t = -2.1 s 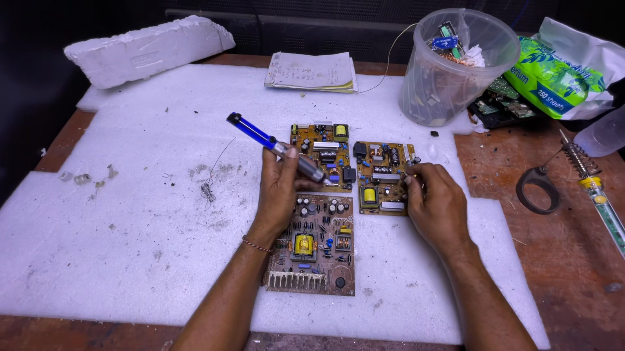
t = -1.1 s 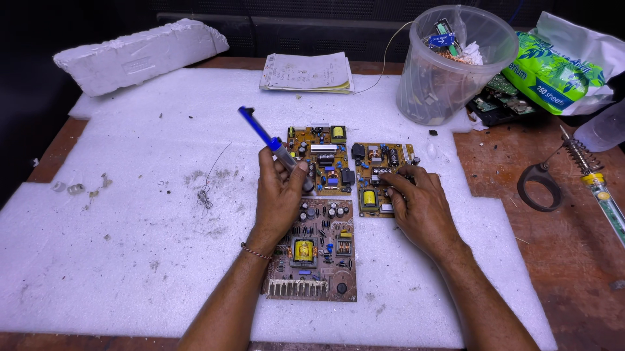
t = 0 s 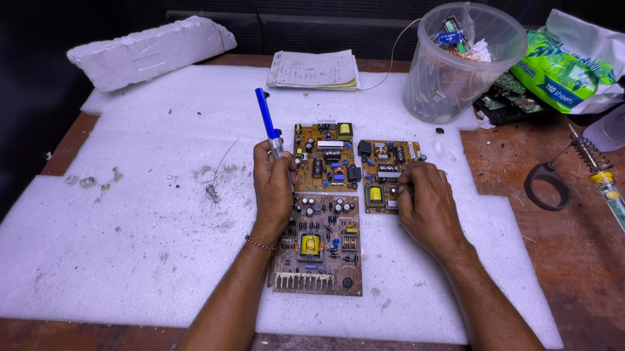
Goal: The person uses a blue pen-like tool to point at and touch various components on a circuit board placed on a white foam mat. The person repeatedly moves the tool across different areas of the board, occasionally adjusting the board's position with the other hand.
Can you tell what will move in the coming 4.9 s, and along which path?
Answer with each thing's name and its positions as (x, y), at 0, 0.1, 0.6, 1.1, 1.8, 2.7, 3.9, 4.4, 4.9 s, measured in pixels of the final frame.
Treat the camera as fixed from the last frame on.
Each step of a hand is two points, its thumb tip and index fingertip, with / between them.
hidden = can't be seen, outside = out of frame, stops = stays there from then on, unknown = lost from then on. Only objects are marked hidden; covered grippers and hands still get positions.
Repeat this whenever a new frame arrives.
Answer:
blue and silver desoldering pump: (276, 144) (279, 144) (286, 145) (300, 150) (291, 146) (294, 152) (343, 179) (373, 183) (376, 197)
left hand: (285, 154)/(284, 143) (286, 152)/(288, 143) (278, 148)/(297, 140) (306, 152)/(301, 142) (292, 149)/(295, 146) (304, 153)/(295, 150) (346, 193)/(358, 175) (344, 180)/(343, 165) (353, 191)/(354, 179)
right hand: (406, 190)/(401, 184) (402, 190)/(398, 186) (398, 191)/(393, 188) (396, 190)/(392, 187) (396, 191)/(394, 189) (390, 191)/(387, 188) (359, 220)/(363, 184) (392, 195)/(391, 181) (368, 202)/(367, 185)

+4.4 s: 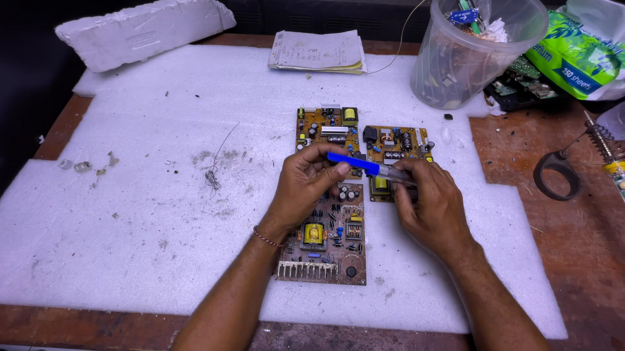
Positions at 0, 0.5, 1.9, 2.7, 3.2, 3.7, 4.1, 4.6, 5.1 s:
blue and silver desoldering pump: (379, 171) (382, 185) (396, 199) (401, 187) (420, 166) (424, 157) (397, 192) (406, 198) (460, 194)
yellow-brown circuit board with black socket: (398, 160) (398, 160) (398, 160) (398, 160) (400, 163) (417, 141) (399, 150) (379, 147) (373, 144)
left hand: (349, 167)/(348, 151) (359, 179)/(360, 166) (361, 196)/(367, 190) (375, 200)/(366, 185) (343, 176)/(339, 170) (342, 167)/(340, 161) (356, 176)/(357, 148) (340, 169)/(351, 168) (334, 167)/(342, 174)
right hand: (399, 183)/(397, 169) (374, 190)/(373, 173) (381, 212)/(397, 201) (393, 196)/(399, 185) (411, 177)/(405, 157) (421, 164)/(420, 153) (397, 175)/(393, 174) (392, 177)/(396, 175) (439, 156)/(448, 150)

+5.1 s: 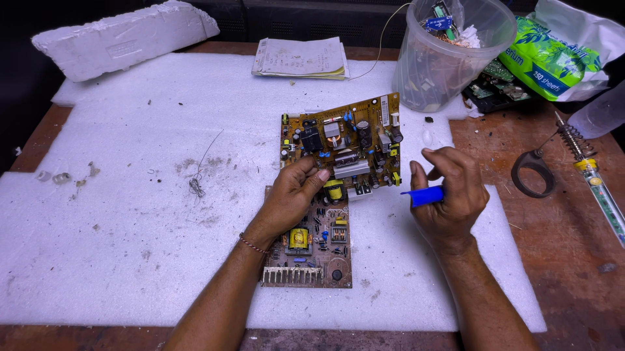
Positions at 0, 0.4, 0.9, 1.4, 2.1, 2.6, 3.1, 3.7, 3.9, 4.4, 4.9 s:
blue and silver desoldering pump: (436, 194) (424, 194) (426, 189) (402, 191) (396, 191) (401, 193) stops
yellow-brown circuit board with black socket: (353, 148) (361, 155) (357, 155) (348, 153) (351, 156) (350, 158) stops
left hand: (317, 171)/(326, 178) (321, 174)/(332, 170) (321, 170)/(334, 164) (311, 162)/(320, 172) (316, 163)/(327, 147) (326, 170)/(329, 152) (347, 189)/(343, 156) (342, 189)/(336, 152) (344, 187)/(338, 154) (343, 192)/(337, 159) (336, 191)/(330, 158)
right hand: (416, 158)/(423, 152) (405, 159)/(407, 144) (395, 167)/(414, 147) (376, 173)/(378, 153) (370, 180)/(370, 160) (377, 175)/(369, 160) (381, 173)/(379, 165) (379, 171)/(377, 163) (377, 173)/(375, 164) (378, 173)/(376, 166) (378, 173)/(382, 173)

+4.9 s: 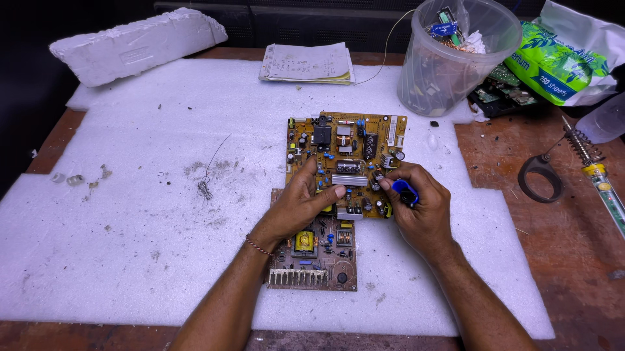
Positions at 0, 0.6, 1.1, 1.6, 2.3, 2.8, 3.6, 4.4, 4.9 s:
blue and silver desoldering pump: (407, 194) (406, 198) (421, 198) (376, 225) (386, 224) (424, 212) (421, 208) (427, 184) (423, 182)
yellow-brown circuit board with black socket: (357, 166) (357, 165) (356, 160) (362, 159) (365, 161) (353, 152) (352, 152) (356, 156) (357, 156)
left hand: (342, 195)/(336, 162) (333, 194)/(329, 168) (345, 196)/(338, 151) (355, 192)/(345, 142) (356, 194)/(347, 144) (329, 184)/(323, 146) stops
right hand: (384, 177)/(388, 178) (384, 178)/(387, 176) (398, 175)/(392, 165) (362, 198)/(356, 191) (363, 197)/(364, 197) (396, 187)/(394, 189) (390, 190)/(386, 189) (396, 175)/(393, 185) (393, 177)/(389, 184)

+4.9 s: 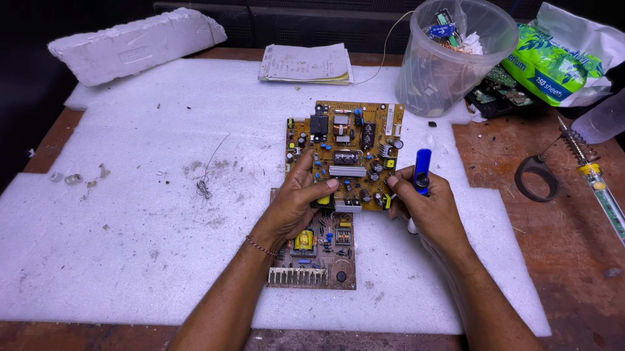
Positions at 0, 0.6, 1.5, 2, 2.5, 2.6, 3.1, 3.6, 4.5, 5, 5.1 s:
blue and silver desoldering pump: (421, 182) (427, 181) (416, 183) (408, 192) (401, 198) (400, 197) (427, 192) (424, 188) (414, 196) (409, 197) (409, 198)
yellow-brown circuit board with black socket: (355, 156) (351, 156) (351, 160) (348, 163) (347, 165) (348, 166) (349, 171) (353, 175) (355, 178) (352, 182) (350, 184)
left hand: (328, 184)/(322, 147) (323, 184)/(316, 147) (338, 191)/(329, 142) (336, 191)/(330, 153) (328, 193)/(322, 159) (326, 185)/(323, 162) (318, 168)/(331, 162) (323, 168)/(336, 164) (318, 172)/(330, 169) (322, 176)/(331, 172) (317, 179)/(324, 174)
right hand: (391, 177)/(387, 184) (398, 180)/(389, 182) (390, 182)/(385, 185) (388, 186)/(388, 195) (384, 190)/(385, 190) (384, 192)/(386, 189) (411, 171)/(410, 162) (401, 175)/(403, 168) (395, 176)/(397, 167) (392, 178)/(393, 171) (391, 179)/(393, 172)

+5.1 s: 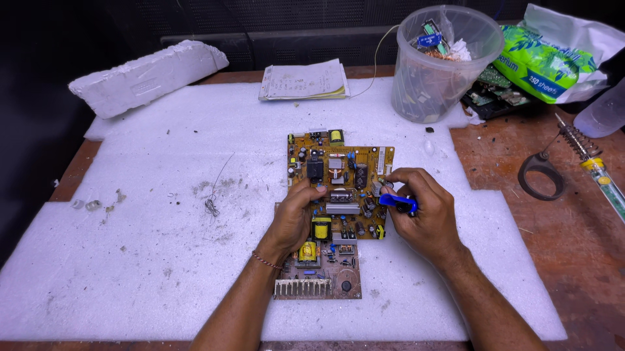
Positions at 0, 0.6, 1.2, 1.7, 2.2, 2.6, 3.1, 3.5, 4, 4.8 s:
left hand: (318, 190)/(325, 184) (319, 197)/(323, 182) (322, 190)/(330, 172) (330, 193)/(339, 179) (323, 184)/(332, 171) (317, 200)/(326, 187) (317, 193)/(325, 177) (308, 206)/(319, 188) (311, 209)/(309, 202) (309, 207)/(319, 196)

